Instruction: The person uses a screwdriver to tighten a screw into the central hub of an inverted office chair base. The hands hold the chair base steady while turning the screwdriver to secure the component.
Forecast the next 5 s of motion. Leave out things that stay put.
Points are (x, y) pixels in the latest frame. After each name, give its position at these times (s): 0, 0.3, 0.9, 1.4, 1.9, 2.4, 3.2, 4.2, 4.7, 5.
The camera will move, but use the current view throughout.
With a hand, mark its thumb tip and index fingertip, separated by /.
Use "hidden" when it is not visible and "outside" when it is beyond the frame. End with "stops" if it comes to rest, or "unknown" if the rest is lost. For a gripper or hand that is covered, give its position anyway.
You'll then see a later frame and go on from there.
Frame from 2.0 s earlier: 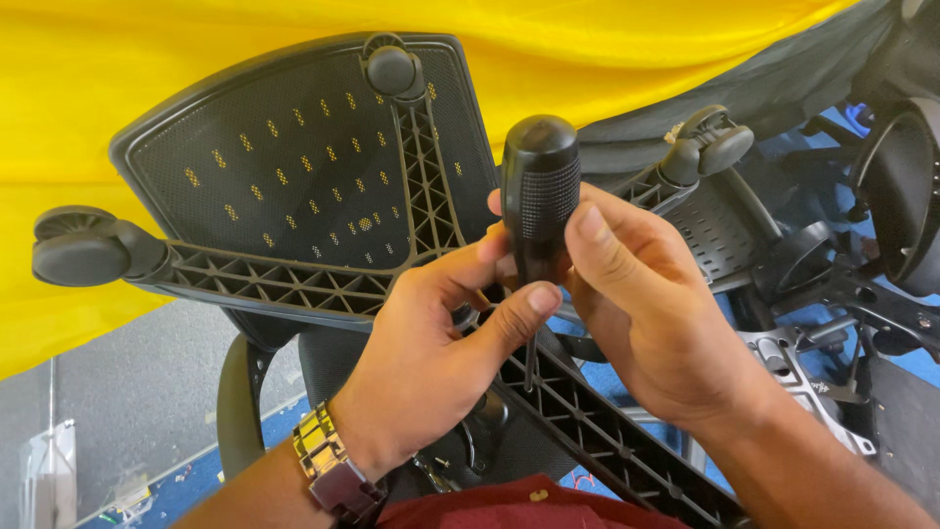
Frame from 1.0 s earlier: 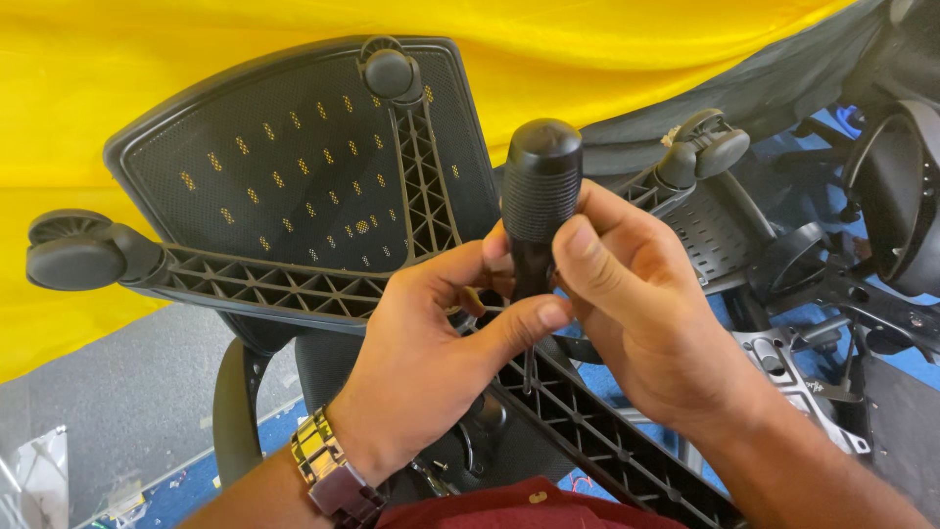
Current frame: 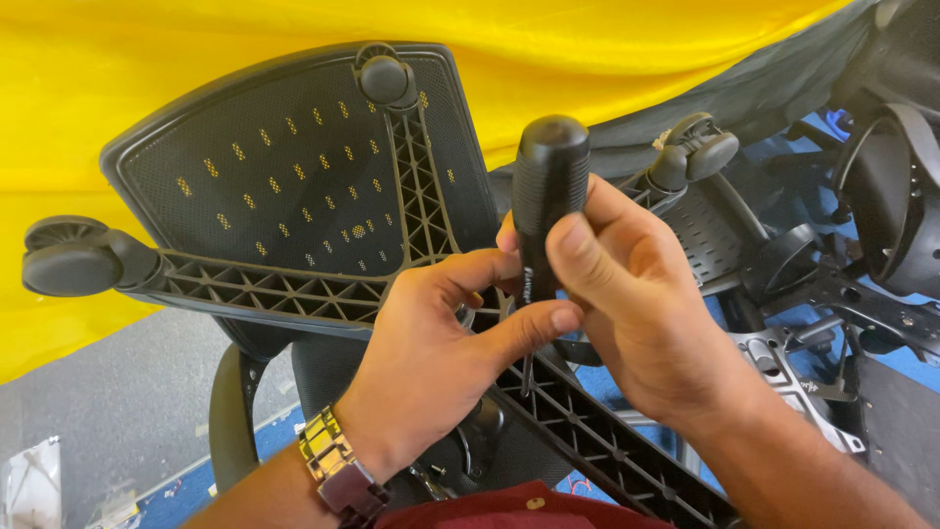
left hand: (568, 318)/(547, 296) (546, 295)/(552, 286) (551, 299)/(550, 270) (559, 303)/(553, 280) (546, 291)/(550, 267) (544, 299)/(544, 270) (550, 298)/(548, 302) (537, 282)/(550, 289) (543, 291)/(556, 289) (546, 299)/(548, 267)
right hand: (564, 215)/(517, 215) (579, 208)/(508, 229) (557, 222)/(500, 221) (572, 209)/(512, 222) (562, 212)/(514, 218) (563, 220)/(516, 217) (585, 206)/(512, 208) (591, 201)/(515, 220) (585, 205)/(519, 216) (569, 217)/(526, 219)

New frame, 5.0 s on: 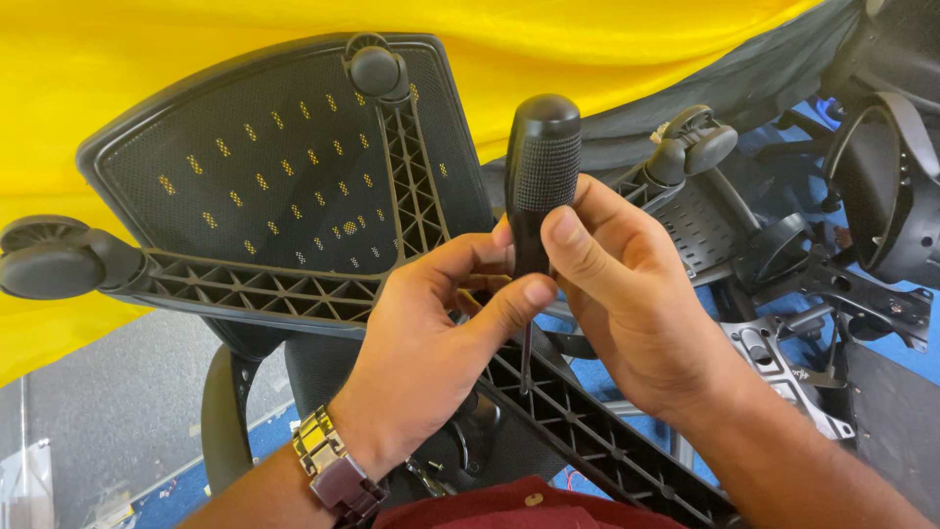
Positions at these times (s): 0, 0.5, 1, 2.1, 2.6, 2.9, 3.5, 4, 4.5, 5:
left hand: (539, 294)/(541, 262) (548, 299)/(545, 279) (537, 285)/(543, 256) (545, 299)/(542, 267) (541, 304)/(534, 276) (533, 282)/(554, 257) (555, 299)/(544, 271) (557, 313)/(544, 273) (546, 295)/(540, 281) (545, 306)/(541, 271)
right hand: (561, 211)/(519, 214) (573, 207)/(507, 227) (546, 220)/(509, 218) (541, 233)/(518, 212) (542, 234)/(510, 217) (547, 226)/(506, 223) (553, 222)/(522, 211) (543, 237)/(531, 207) (536, 223)/(508, 218) (528, 229)/(519, 209)

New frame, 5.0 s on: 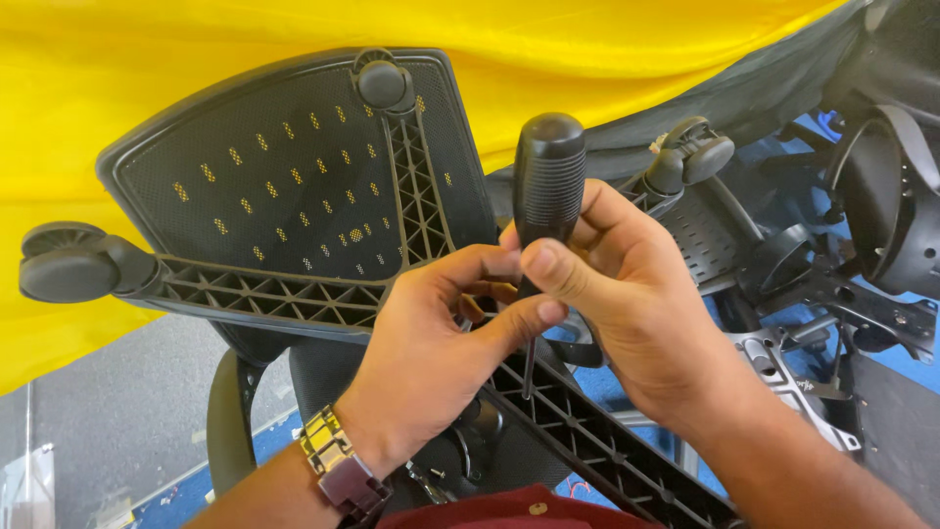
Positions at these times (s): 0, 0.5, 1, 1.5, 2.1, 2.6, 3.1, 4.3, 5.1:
black-handled screwdriver: (543, 232) (539, 228) (532, 244) (538, 241) (546, 240) (544, 240) (524, 238) stops
left hand: (551, 314)/(546, 279) (540, 299)/(541, 278) (556, 315)/(553, 299) (555, 316)/(554, 288) (563, 310)/(544, 292) (548, 313)/(546, 291) (547, 305)/(541, 284) (552, 318)/(546, 296) (540, 316)/(544, 293)
right hand: (534, 238)/(525, 218) (538, 232)/(524, 215) (532, 252)/(518, 224) (538, 254)/(523, 221) (563, 248)/(526, 219) (553, 261)/(512, 220) (546, 265)/(508, 229) (552, 267)/(522, 228) (550, 273)/(523, 220)

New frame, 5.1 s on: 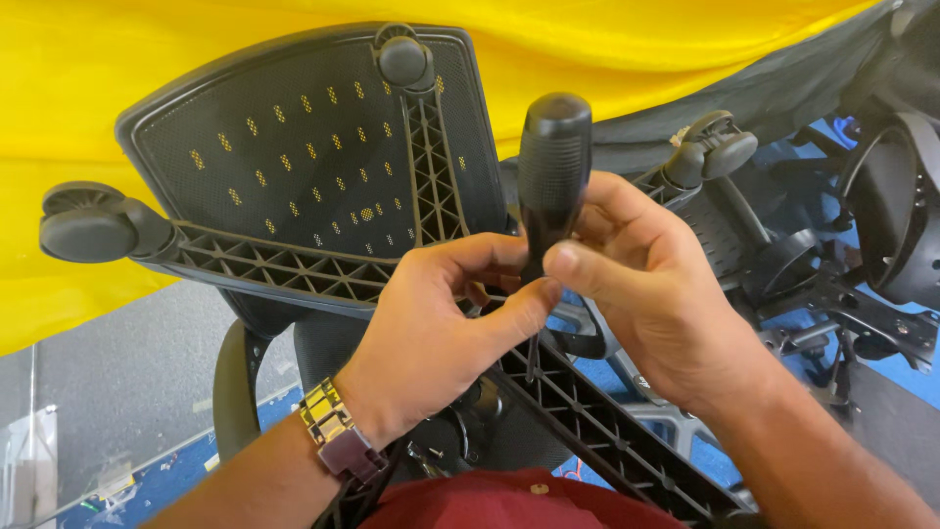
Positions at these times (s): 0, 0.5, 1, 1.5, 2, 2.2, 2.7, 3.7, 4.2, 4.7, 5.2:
black-handled screwdriver: (548, 217) (546, 218) (546, 221) (541, 226) (535, 225) (527, 230) (533, 222) (529, 225) (532, 219) (530, 222) (544, 219)
left hand: (553, 298)/(557, 275) (563, 292)/(568, 276) (553, 287)/(555, 282) (556, 298)/(554, 295) (561, 291)/(558, 282) (564, 300)/(560, 275) (562, 290)/(561, 276) (558, 290)/(540, 299) (555, 293)/(550, 268) (553, 285)/(550, 273) (548, 287)/(544, 267)
right hand: (566, 254)/(540, 200) (575, 219)/(529, 196) (587, 207)/(536, 212) (575, 214)/(525, 208) (576, 206)/(511, 214) (552, 232)/(523, 222) (552, 211)/(513, 207) (542, 230)/(519, 199) (544, 223)/(519, 205) (540, 224)/(512, 213) (535, 233)/(523, 205)

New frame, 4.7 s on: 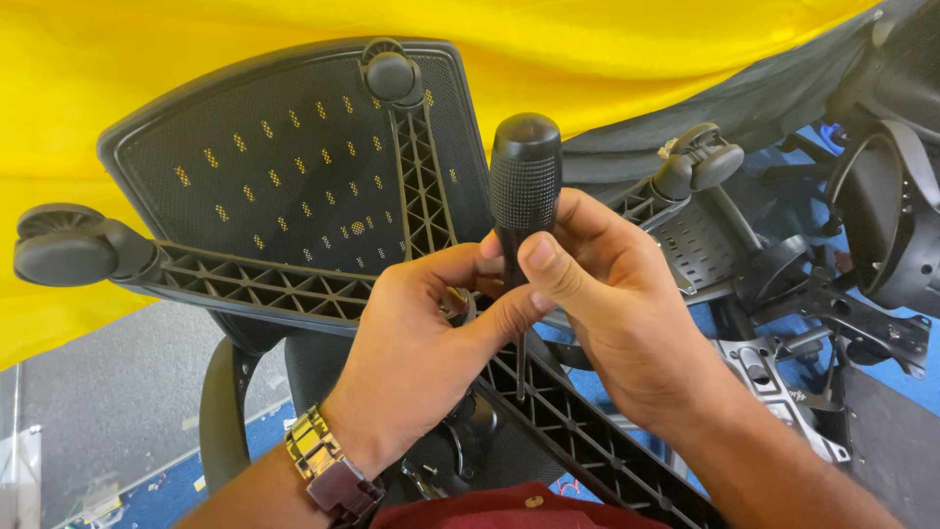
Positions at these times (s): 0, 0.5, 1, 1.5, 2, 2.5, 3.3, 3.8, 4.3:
left hand: (545, 297)/(542, 285) (540, 299)/(536, 279) (536, 298)/(542, 273) (552, 305)/(537, 283) (541, 306)/(536, 290) (548, 304)/(539, 287) (539, 298)/(531, 308) (542, 302)/(533, 305) (540, 289)/(529, 299)
right hand: (531, 238)/(504, 226) (526, 247)/(515, 219) (530, 241)/(512, 219) (541, 241)/(508, 239) (528, 255)/(517, 229) (529, 248)/(509, 229) (554, 231)/(503, 239) (543, 235)/(493, 241) (536, 238)/(502, 221)

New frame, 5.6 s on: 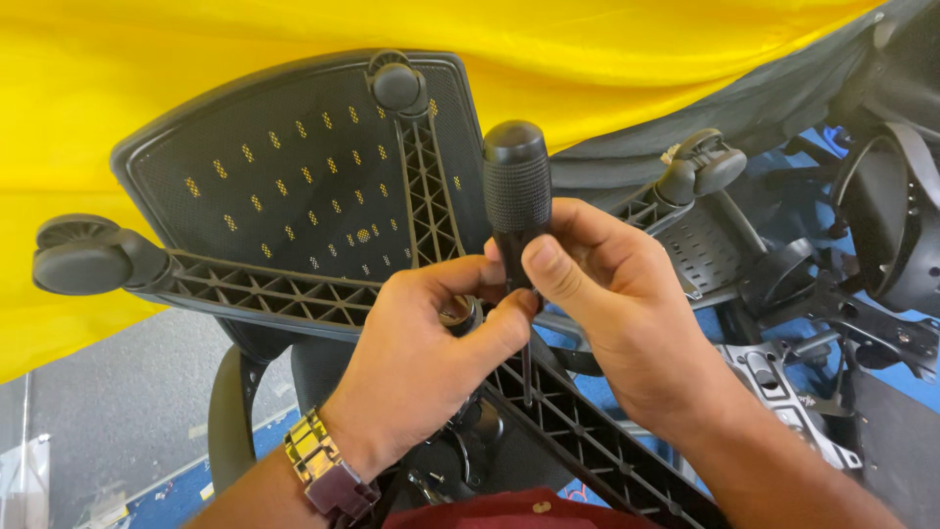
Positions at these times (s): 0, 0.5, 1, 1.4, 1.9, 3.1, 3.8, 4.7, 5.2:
black-handled screwdriver: (520, 242) (505, 254) (513, 255) (525, 260) (530, 252) (518, 243) (554, 205) (559, 188) (540, 217)
left hand: (531, 312)/(541, 295) (526, 320)/(540, 306) (532, 323)/(532, 325) (541, 330)/(537, 321) (540, 319)/(542, 295) (536, 302)/(537, 297) (555, 293)/(551, 252) (541, 259)/(536, 235) (535, 317)/(515, 309)
right hand: (533, 251)/(503, 238) (520, 266)/(492, 223) (530, 269)/(484, 231) (518, 280)/(508, 242) (525, 272)/(517, 237) (545, 246)/(506, 231) (560, 221)/(539, 203) (556, 203)/(539, 166) (538, 234)/(515, 215)

